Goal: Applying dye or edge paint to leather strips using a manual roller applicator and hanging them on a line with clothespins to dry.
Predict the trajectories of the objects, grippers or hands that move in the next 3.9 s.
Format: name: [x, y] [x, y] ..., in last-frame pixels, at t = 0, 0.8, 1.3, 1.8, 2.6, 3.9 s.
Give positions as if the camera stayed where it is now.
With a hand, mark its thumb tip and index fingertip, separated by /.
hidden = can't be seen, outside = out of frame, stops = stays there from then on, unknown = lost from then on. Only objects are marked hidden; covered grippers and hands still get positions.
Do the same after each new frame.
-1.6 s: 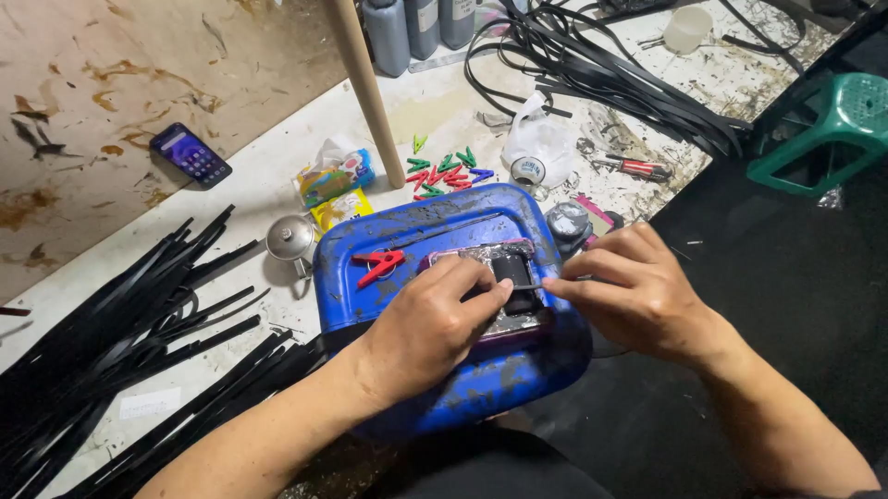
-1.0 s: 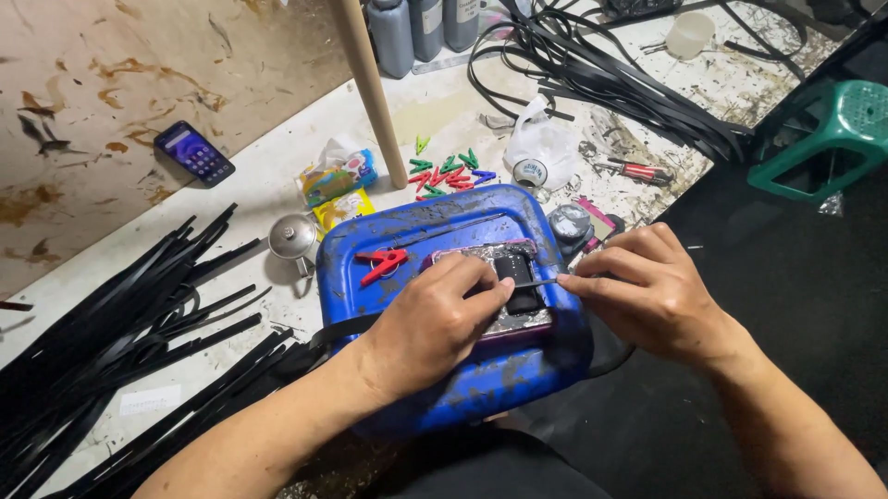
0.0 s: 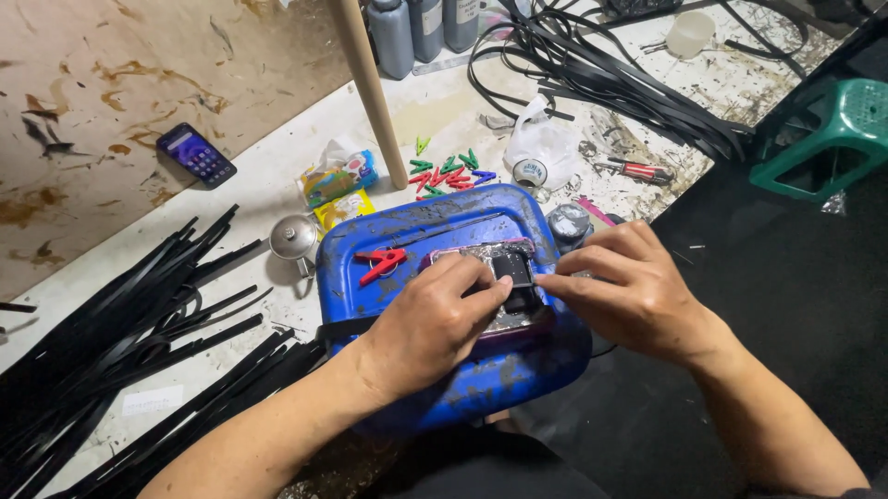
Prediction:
right hand: [559, 286]/[542, 283] [573, 292]/[558, 284] [572, 292]/[556, 282] [565, 293]/[554, 283] [576, 291]/[564, 286] [552, 293]/[528, 284]

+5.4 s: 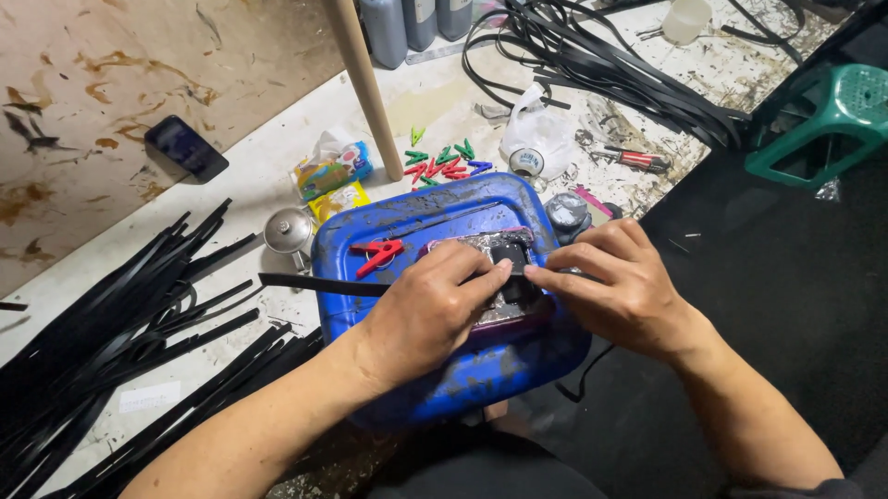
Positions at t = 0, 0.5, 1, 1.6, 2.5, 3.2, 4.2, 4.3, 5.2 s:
black leather strip: [518, 273] [523, 273] [532, 265] [479, 266] [517, 264] [530, 261] [518, 269] [522, 267] [576, 261]
left hand: [495, 289]/[513, 266] [495, 286]/[512, 266] [490, 286]/[509, 264] [437, 285]/[450, 267] [497, 279]/[508, 272] [489, 284]/[505, 266] [492, 284]/[510, 259] [494, 288]/[514, 260] [517, 301]/[552, 250]
right hand: [553, 280]/[530, 271] [559, 279]/[537, 270] [580, 266]/[561, 262] [536, 258]/[513, 263] [549, 256]/[529, 257] [571, 263]/[562, 255] [554, 272]/[529, 261] [557, 272]/[532, 261] [630, 263]/[598, 257]

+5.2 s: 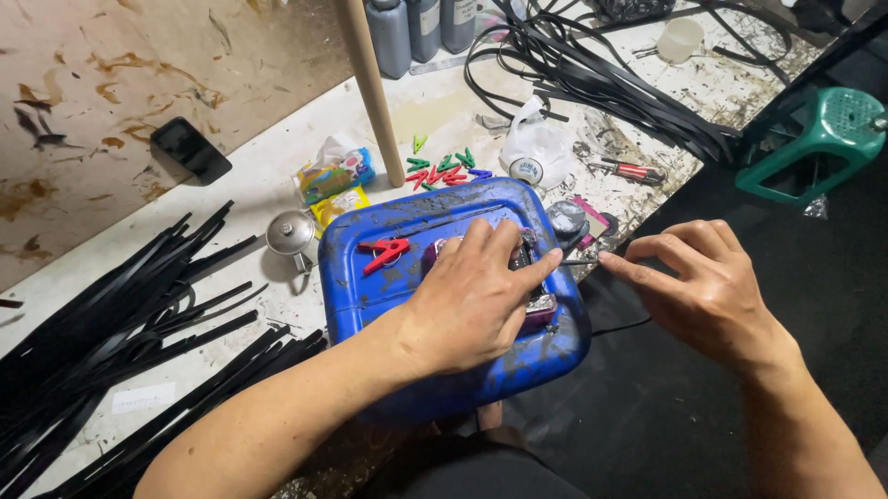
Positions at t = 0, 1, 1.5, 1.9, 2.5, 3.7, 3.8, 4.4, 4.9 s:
black leather strip: [580, 262] [613, 439] outside outside outside outside outside outside hidden
left hand: [523, 300]/[557, 251] [583, 440]/[580, 459] outside outside outside unknown
right hand: [632, 264]/[601, 258] [672, 481]/[644, 465] outside outside outside outside outside outside unknown

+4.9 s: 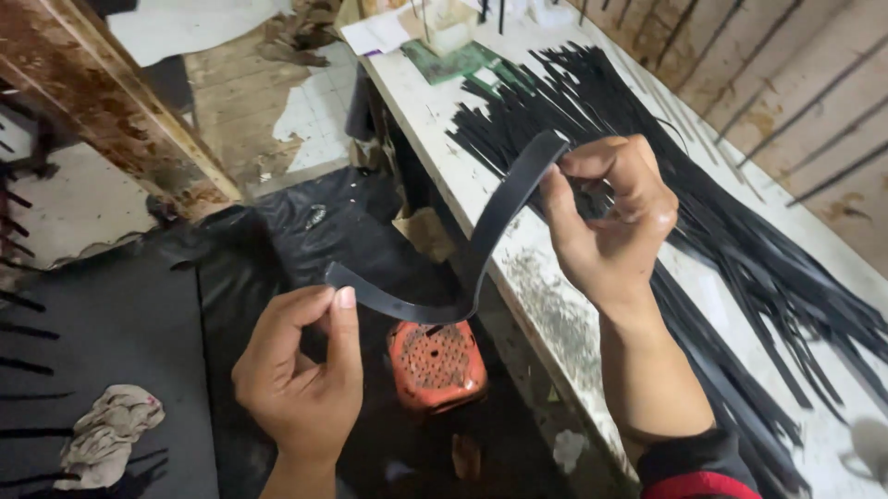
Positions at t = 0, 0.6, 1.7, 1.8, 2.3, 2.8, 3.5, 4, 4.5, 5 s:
black leather strip: [499, 208] outside outside hidden hidden outside outside outside outside outside
left hand: [345, 299]/[334, 297] [329, 141]/[321, 142] outside unknown
right hand: [556, 165]/[564, 179] outside outside outside outside outside unknown

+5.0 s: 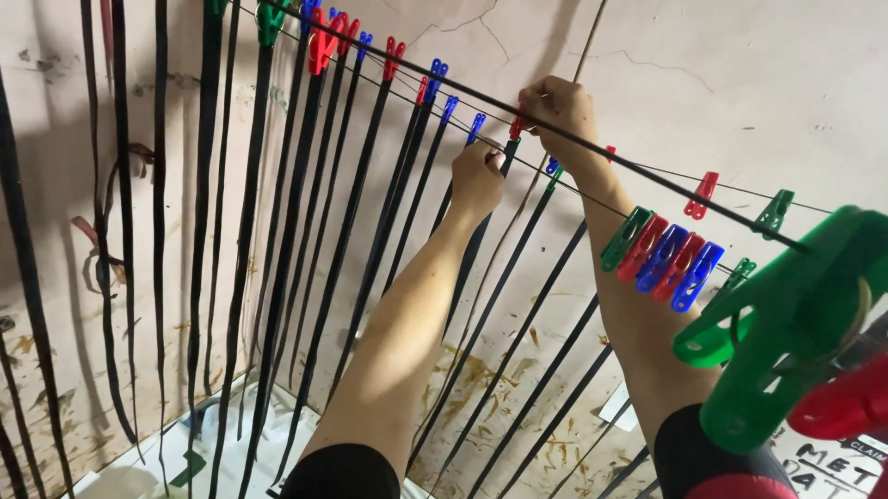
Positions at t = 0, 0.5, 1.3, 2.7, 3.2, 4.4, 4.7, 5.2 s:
black leather strip: [461, 284] [459, 299] [459, 301] [433, 289] [422, 316] hidden hidden hidden
red clothespin: [518, 125] [517, 124] [522, 128] [499, 109] [499, 109] hidden hidden hidden
left hand: [496, 158]/[505, 158] [495, 156]/[511, 148] [494, 154]/[506, 143] [432, 318]/[430, 297] [423, 467]/[428, 446] outside outside outside
right hand: [525, 94]/[520, 105] [524, 94]/[521, 107] [523, 98]/[520, 109] [513, 105]/[512, 102] [503, 313]/[504, 292] outside outside outside

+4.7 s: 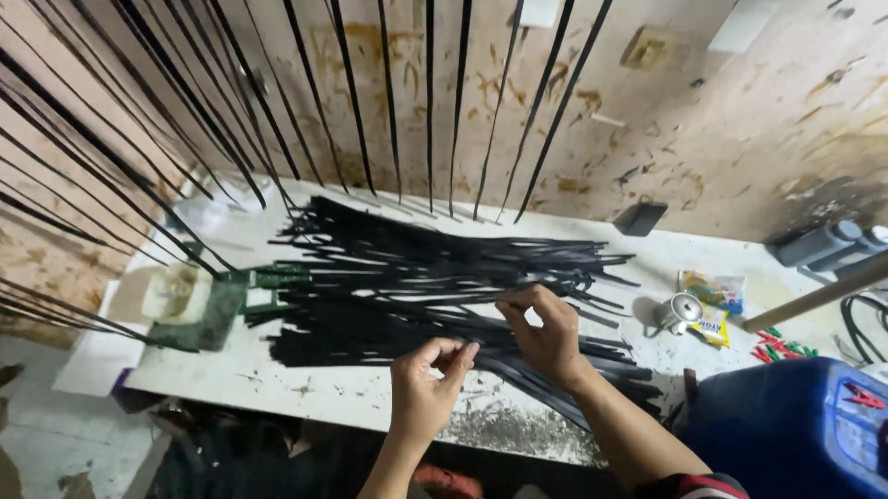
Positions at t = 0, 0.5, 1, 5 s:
left hand: [475, 350]/[469, 358] [575, 411]/[576, 410] [592, 426]/[593, 422] [608, 342]/[610, 340]
right hand: [501, 304]/[504, 305] [613, 383]/[613, 383] [616, 398]/[616, 400] [739, 349]/[713, 335]

